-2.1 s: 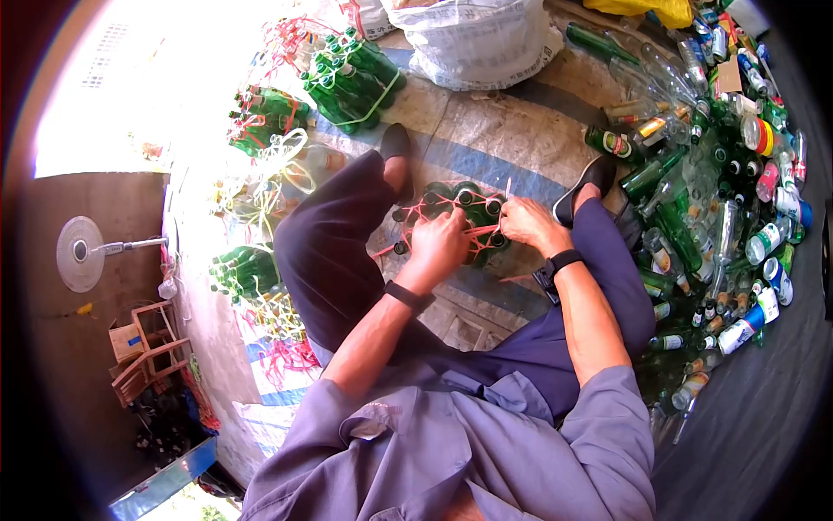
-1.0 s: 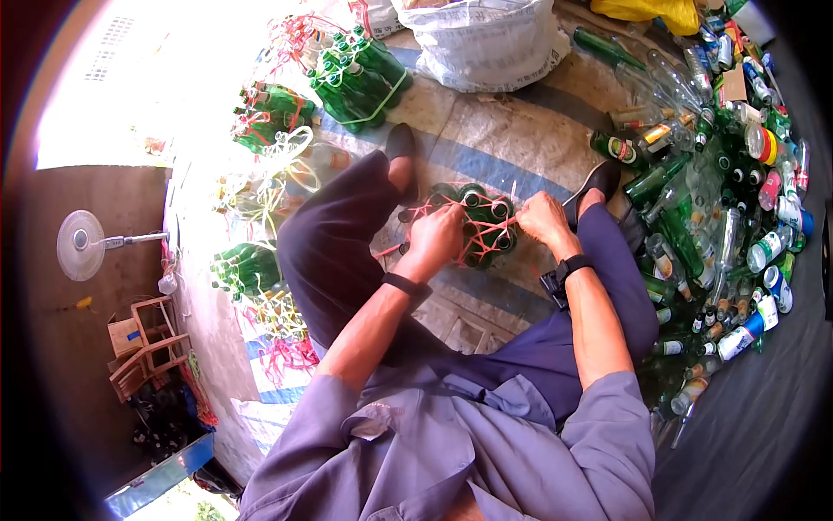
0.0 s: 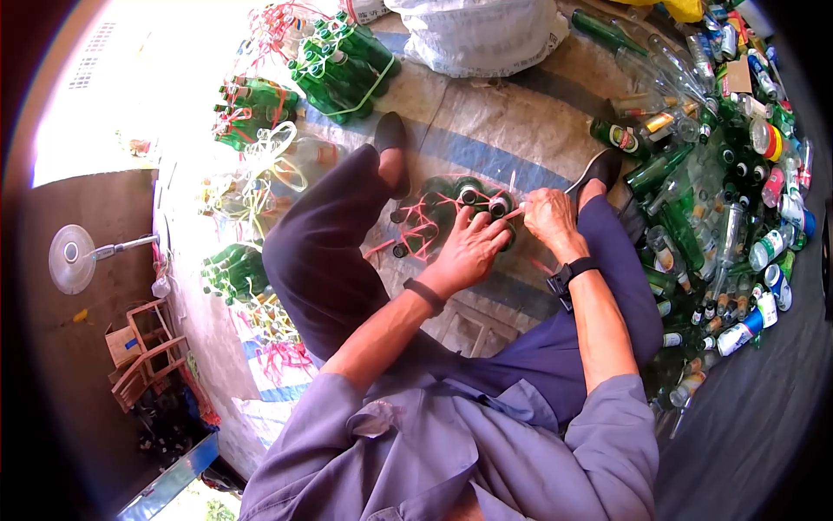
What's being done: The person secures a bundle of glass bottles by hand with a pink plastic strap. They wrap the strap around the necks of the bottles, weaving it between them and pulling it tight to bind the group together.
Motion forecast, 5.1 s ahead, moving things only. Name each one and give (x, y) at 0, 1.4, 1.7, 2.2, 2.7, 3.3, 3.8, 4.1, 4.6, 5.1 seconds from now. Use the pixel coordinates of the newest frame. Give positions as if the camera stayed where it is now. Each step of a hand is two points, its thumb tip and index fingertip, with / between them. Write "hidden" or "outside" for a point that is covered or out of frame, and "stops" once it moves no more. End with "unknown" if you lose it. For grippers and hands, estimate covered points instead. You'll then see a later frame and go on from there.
pink plastic strap: (508, 216) (483, 204) (482, 202) (486, 206) (487, 205) (488, 205) (488, 204) (489, 186) (490, 180) (484, 199)
left hand: (494, 243)/(506, 232) (478, 235)/(477, 227) (481, 234)/(478, 228) (484, 236)/(480, 229) (490, 236)/(486, 228) (489, 223)/(486, 219) (488, 223)/(487, 203) stops
right hand: (526, 199)/(532, 203) (487, 182)/(490, 178) (488, 188)/(487, 185) (496, 187)/(501, 186) (490, 194)/(500, 183) (491, 198)/(498, 183) (484, 191)/(494, 184) (498, 184)/(504, 186) (504, 152)/(501, 163) (489, 190)/(495, 188)

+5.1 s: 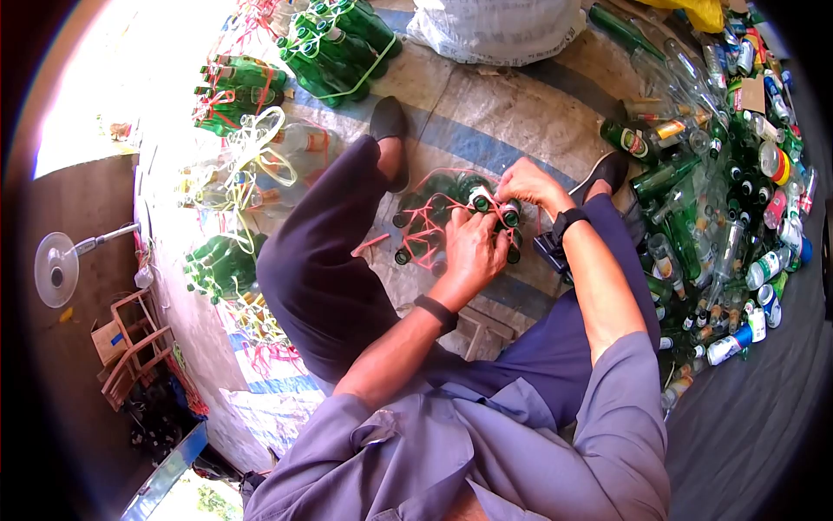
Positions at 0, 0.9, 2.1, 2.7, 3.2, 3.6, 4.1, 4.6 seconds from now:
bundle of green glass bottles: (456, 219) (457, 216) (458, 220) (458, 224) (463, 229) (467, 231) stops
pink plastic strap: (496, 204) (496, 209) (495, 207) (497, 209) (498, 211) (494, 216) stops
left hand: (502, 231)/(501, 213) (499, 240)/(503, 220) (492, 246)/(497, 219) (495, 231)/(491, 220) (485, 225)/(482, 220) (479, 235)/(475, 229) stops
right hand: (500, 194)/(505, 191) (505, 195)/(510, 187) (494, 194)/(512, 201) (513, 192)/(527, 195) (518, 197)/(528, 190) (510, 200)/(519, 191) (514, 202)/(520, 194) (518, 200)/(521, 192)

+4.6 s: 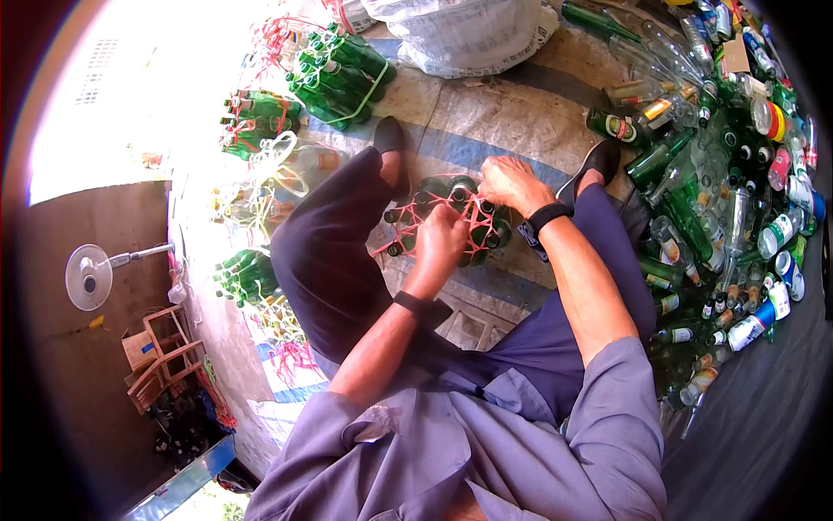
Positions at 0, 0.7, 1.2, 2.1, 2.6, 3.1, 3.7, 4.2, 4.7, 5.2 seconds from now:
bundle of green glass bottles: (450, 219) (451, 220) (450, 219) (447, 221) (446, 221) (446, 220) (440, 215) (433, 209) (431, 219) (437, 227)
pink plastic strap: (471, 208) (469, 212) (469, 214) (475, 204) (481, 196) (491, 193) (487, 192) (483, 187) (471, 207) (462, 220)
left hand: (458, 217)/(454, 216) (453, 224)/(450, 226) (447, 227)/(443, 225) (454, 230)/(446, 216) (458, 234)/(462, 200) (461, 227)/(479, 191) (471, 234)/(476, 191) (462, 233)/(470, 194) (438, 238)/(440, 202) (408, 247)/(389, 213)
right hand: (490, 187)/(495, 180) (480, 186)/(486, 180) (479, 189)/(487, 182) (493, 179)/(502, 184) (494, 167)/(497, 176) (490, 156)/(489, 167) (487, 141)/(488, 152) (487, 138)/(489, 145) (465, 155)/(471, 175) (458, 161)/(471, 175)

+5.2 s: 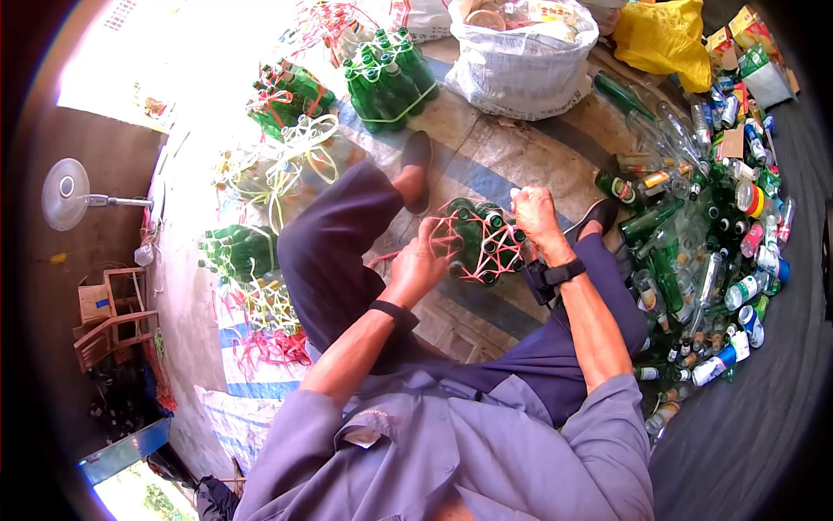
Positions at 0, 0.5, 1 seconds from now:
bundle of green glass bottles: (478, 241) (480, 244) (505, 247)
pink plastic strap: (500, 240) (497, 256) (488, 264)
left hand: (447, 253)/(435, 218) (438, 226)/(434, 219) (526, 206)/(524, 194)
right hand: (510, 188)/(515, 203) (515, 216)/(520, 232) (478, 275)/(479, 287)

